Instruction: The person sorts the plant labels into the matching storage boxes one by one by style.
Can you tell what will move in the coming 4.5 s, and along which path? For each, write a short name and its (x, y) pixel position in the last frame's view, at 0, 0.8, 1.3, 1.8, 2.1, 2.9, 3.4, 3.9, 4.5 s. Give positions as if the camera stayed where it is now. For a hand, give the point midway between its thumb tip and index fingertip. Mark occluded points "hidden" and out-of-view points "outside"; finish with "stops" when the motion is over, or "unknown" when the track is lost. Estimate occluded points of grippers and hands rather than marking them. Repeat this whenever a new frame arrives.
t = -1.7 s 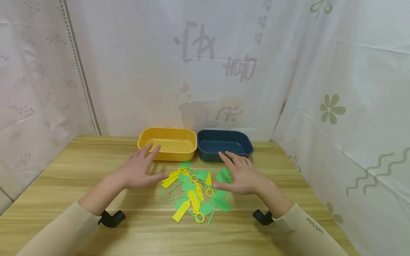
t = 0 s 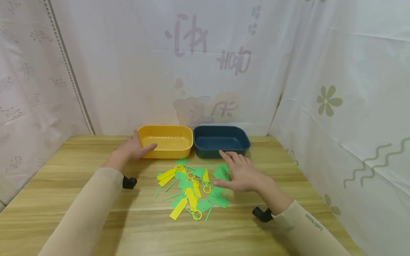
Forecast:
green T-shaped plant label: (200, 172) (200, 172) (200, 172) (200, 172) (200, 172) (198, 172) (201, 169) (205, 154) (209, 143)
right hand: (224, 166) (225, 164) (224, 169) (213, 172) (207, 173) (208, 176) (208, 169) (213, 157) (216, 145)

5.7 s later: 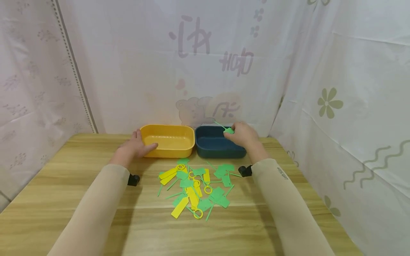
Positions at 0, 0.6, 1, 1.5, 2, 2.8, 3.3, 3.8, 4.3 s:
green T-shaped plant label: (229, 131) (225, 149) stops
green T-shaped plant label: (223, 169) (223, 169) (223, 169) (223, 169) (223, 169) (223, 169) (221, 170) (215, 167) (210, 166)
right hand: (235, 132) (237, 134) (235, 136) (223, 140) (222, 153) (234, 179) (239, 182) (238, 181) (234, 177)

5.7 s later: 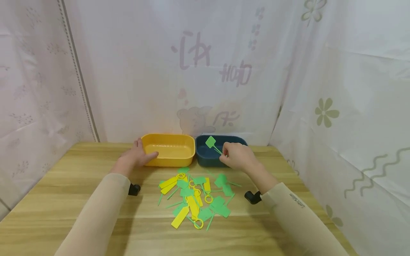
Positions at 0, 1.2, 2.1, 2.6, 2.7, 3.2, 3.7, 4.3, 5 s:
green T-shaped plant label: (211, 142) (225, 135) (218, 152) stops
right hand: (232, 157) (242, 147) (241, 148) (232, 152) (229, 154) (216, 165) (212, 180) (210, 190) (211, 190)

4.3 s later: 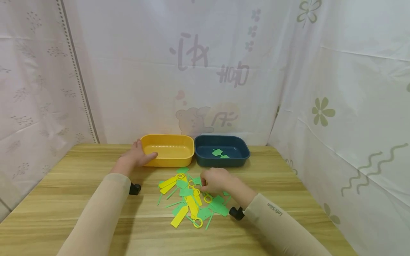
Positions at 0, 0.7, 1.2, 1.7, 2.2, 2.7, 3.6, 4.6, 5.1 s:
green T-shaped plant label: (218, 201) (218, 200) (217, 194) (218, 181) (204, 160) (216, 145) (220, 154) stops
right hand: (209, 190) (210, 190) (211, 180) (214, 168) (218, 146) (233, 135) (239, 141) (233, 167) (241, 180)

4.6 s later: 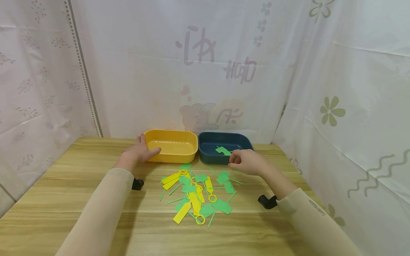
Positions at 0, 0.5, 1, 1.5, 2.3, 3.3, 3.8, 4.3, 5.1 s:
green T-shaped plant label: (224, 176) (224, 176) (224, 176) (222, 177) (214, 163) (213, 138) (225, 133) (231, 150) (231, 150)
right hand: (238, 165) (245, 178) (247, 184) (246, 181) (237, 169) (234, 149) (243, 144) (246, 146) (239, 149)

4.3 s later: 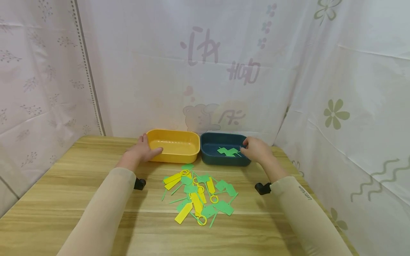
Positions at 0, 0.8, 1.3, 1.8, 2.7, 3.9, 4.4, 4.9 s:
green T-shaped plant label: (203, 178) (203, 178) (203, 178) (203, 178) (203, 178) (203, 178) (202, 174) (200, 166)
right hand: (249, 147) (241, 150) (232, 155) (219, 160) (213, 179) (208, 181) (208, 179) (210, 168)

